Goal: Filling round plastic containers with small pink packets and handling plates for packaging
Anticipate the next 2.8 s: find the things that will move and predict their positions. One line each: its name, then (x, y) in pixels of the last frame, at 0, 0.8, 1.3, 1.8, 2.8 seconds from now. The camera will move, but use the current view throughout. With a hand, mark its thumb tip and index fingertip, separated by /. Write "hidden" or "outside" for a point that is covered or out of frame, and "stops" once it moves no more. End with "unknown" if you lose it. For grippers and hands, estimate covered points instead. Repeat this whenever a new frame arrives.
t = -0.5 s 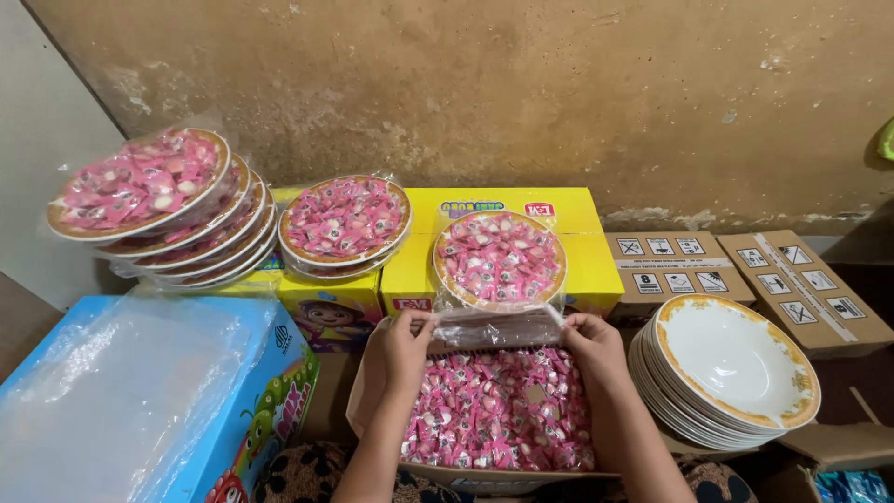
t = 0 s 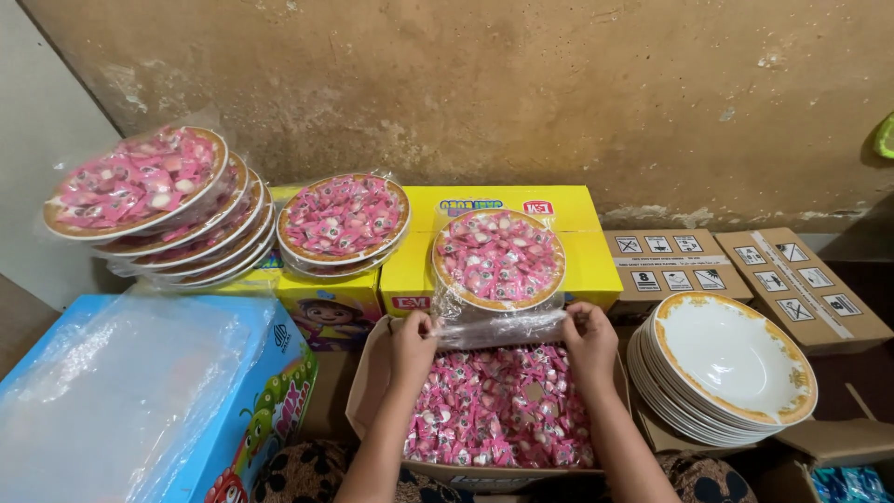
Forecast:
left hand: (445, 330)/(432, 333) (439, 345)/(434, 342) (434, 340)/(429, 332) (442, 345)/(439, 342) (434, 354)/(430, 356)
right hand: (564, 322)/(567, 314) (554, 347)/(562, 326) (567, 346)/(575, 347) (569, 347)/(574, 343) (570, 360)/(573, 357)

